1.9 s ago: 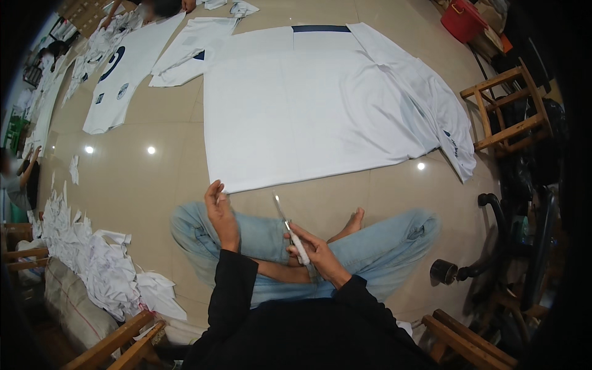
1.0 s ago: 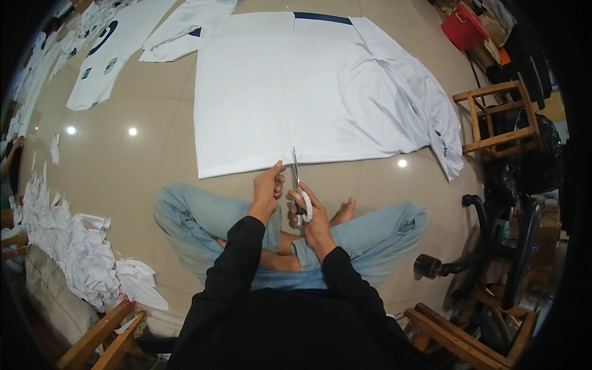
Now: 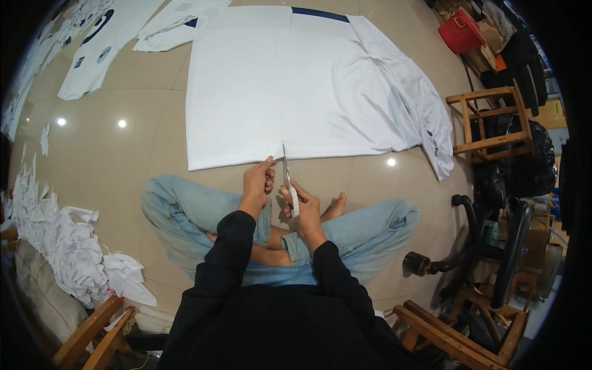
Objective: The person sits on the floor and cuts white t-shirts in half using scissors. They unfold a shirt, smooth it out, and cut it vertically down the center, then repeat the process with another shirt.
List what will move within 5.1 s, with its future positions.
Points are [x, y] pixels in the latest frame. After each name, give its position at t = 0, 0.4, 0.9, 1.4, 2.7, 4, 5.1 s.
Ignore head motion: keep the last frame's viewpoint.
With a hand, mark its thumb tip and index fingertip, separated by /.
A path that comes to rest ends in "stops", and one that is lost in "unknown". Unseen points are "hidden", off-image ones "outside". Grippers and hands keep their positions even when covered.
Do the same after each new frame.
white-handled scissors: [289, 180] [290, 170] [287, 166] [286, 154] [283, 135] [281, 112] [280, 89]
white shirt fabric with navy prints: [312, 88] [311, 88] [312, 88] [311, 86] [308, 82] [311, 78] [309, 74]
right hand: [285, 191]/[289, 180] [287, 178]/[290, 169] [283, 174]/[287, 165] [284, 161]/[286, 154] [277, 140]/[281, 134] [274, 116]/[279, 113] [273, 93]/[278, 92]

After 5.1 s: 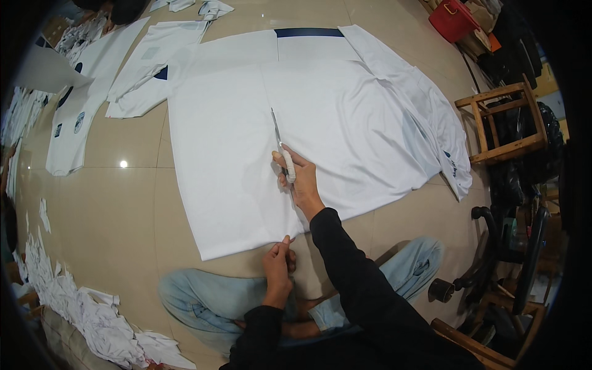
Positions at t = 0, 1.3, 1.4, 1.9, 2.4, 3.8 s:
white-handled scissors: [281, 147] [274, 120] [273, 120] [270, 105] [268, 91] [264, 66]
white shirt fabric with navy prints: [313, 125] [315, 121] [314, 121] [318, 120] [323, 121] [334, 112]
right hand: [275, 157]/[279, 149] [268, 127]/[272, 120] [269, 125]/[272, 119] [264, 111]/[268, 108] [265, 95]/[266, 94] [258, 66]/[259, 70]

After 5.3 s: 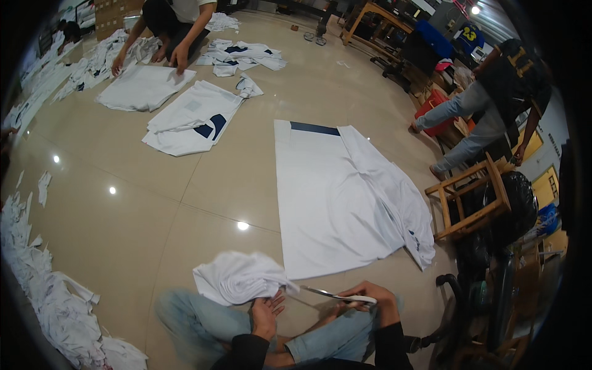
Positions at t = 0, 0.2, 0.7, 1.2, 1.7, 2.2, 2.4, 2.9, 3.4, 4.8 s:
white-handled scissors: [340, 297] [361, 306] [357, 300] [352, 292] [343, 285] [349, 287] [375, 291] [390, 326] [388, 342] [388, 342]
white shirt fabric with navy prints: [347, 199] [347, 199] [347, 199] [347, 199] [347, 199] [347, 199] [347, 199] [351, 205] [292, 231] [241, 237]
plain white fabric offcut: [242, 277] [242, 276] [243, 267] [194, 254] [332, 282] outside outside outside outside hidden
left hand: [264, 298]/[273, 295] [263, 321]/[239, 308] [237, 281]/[232, 258] [184, 267]/[190, 263] [305, 296]/[297, 268] outside/[400, 367] [313, 310]/[313, 299] [291, 263]/[279, 258] [91, 249]/[90, 246] [183, 321]/[183, 312]
right hand: [349, 305]/[337, 296] [368, 314]/[356, 303] [357, 304]/[349, 293] [346, 296]/[339, 285] [332, 283]/[329, 275] [336, 296]/[342, 280] [366, 288]/[367, 275] [385, 327]/[394, 324] [398, 307]/[401, 300] [352, 276]/[348, 274]

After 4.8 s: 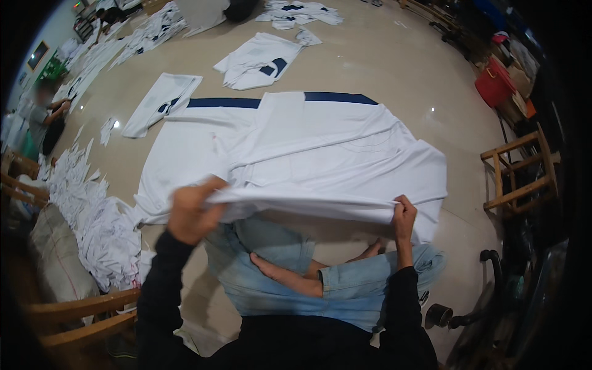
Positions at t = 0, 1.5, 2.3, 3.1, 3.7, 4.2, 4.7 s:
white shirt fabric with navy prints: [296, 162] [241, 181] [241, 175] [246, 174] [288, 204] [357, 130] [424, 86]
left hand: [222, 200]/[223, 187] [234, 258]/[229, 228] [244, 249]/[246, 219] [90, 160]/[97, 152] [370, 330]/[407, 303] [66, 68]/[63, 63] unknown
right hand: [398, 206]/[394, 205] [332, 226]/[330, 230] [340, 264]/[351, 244] [443, 257]/[450, 243] [506, 343]/[520, 327] unknown

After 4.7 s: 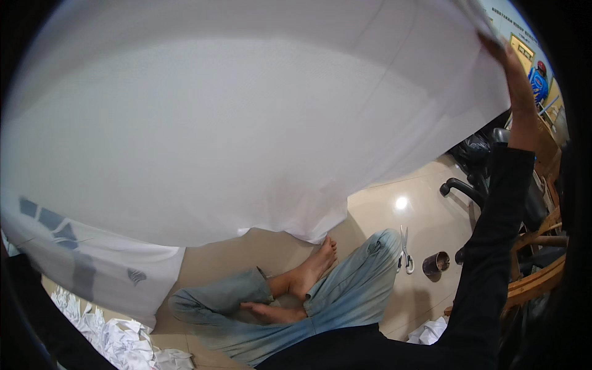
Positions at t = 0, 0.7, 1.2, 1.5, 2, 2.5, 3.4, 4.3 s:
white shirt fabric with navy prints: [250, 129] [240, 136] [213, 81] [270, 201] [249, 199] [251, 201] [247, 202] [270, 215]
left hand: [31, 208]/[9, 208] [331, 257]/[330, 245] [87, 229]/[78, 211] [65, 276]/[61, 265] [151, 289]/[148, 284] [207, 270]/[201, 253] [280, 237]/[276, 217] [176, 304]/[178, 301]
right hand: [475, 33]/[464, 19] [373, 21]/[376, 20] [492, 36]/[477, 25] [422, 176]/[413, 168] [350, 210]/[344, 207] [325, 207]/[321, 197] [344, 184]/[340, 185] [430, 185]/[424, 186]

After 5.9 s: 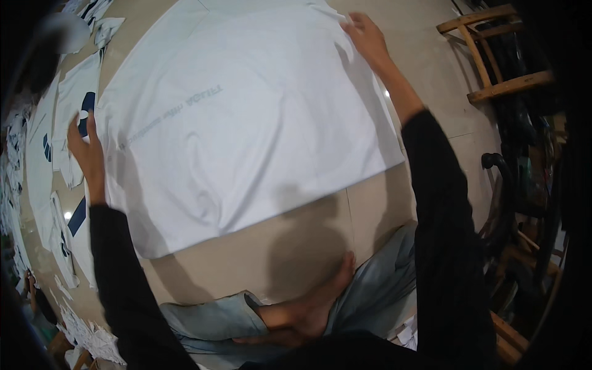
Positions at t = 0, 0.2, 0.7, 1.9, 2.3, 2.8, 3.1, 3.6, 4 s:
white shirt fabric with navy prints: [245, 125] [247, 124] [228, 109] [254, 143] [273, 161] [277, 158] [281, 160] [290, 149] [290, 149]
left hand: [89, 114]/[75, 111] [110, 207]/[106, 206] [124, 230]/[134, 231] [121, 153]/[111, 139] [104, 131]/[102, 129] [97, 116]/[95, 113] [98, 113]/[97, 111] [116, 121]/[103, 110] [217, 187]/[192, 162]
right hand: [339, 11]/[345, 7] [396, 87]/[397, 83] [376, 147]/[375, 159] [353, 50]/[363, 53] [365, 47]/[370, 48] [381, 46]/[381, 46] [377, 43]/[379, 44] [361, 45]/[372, 38] [335, 92]/[357, 68]

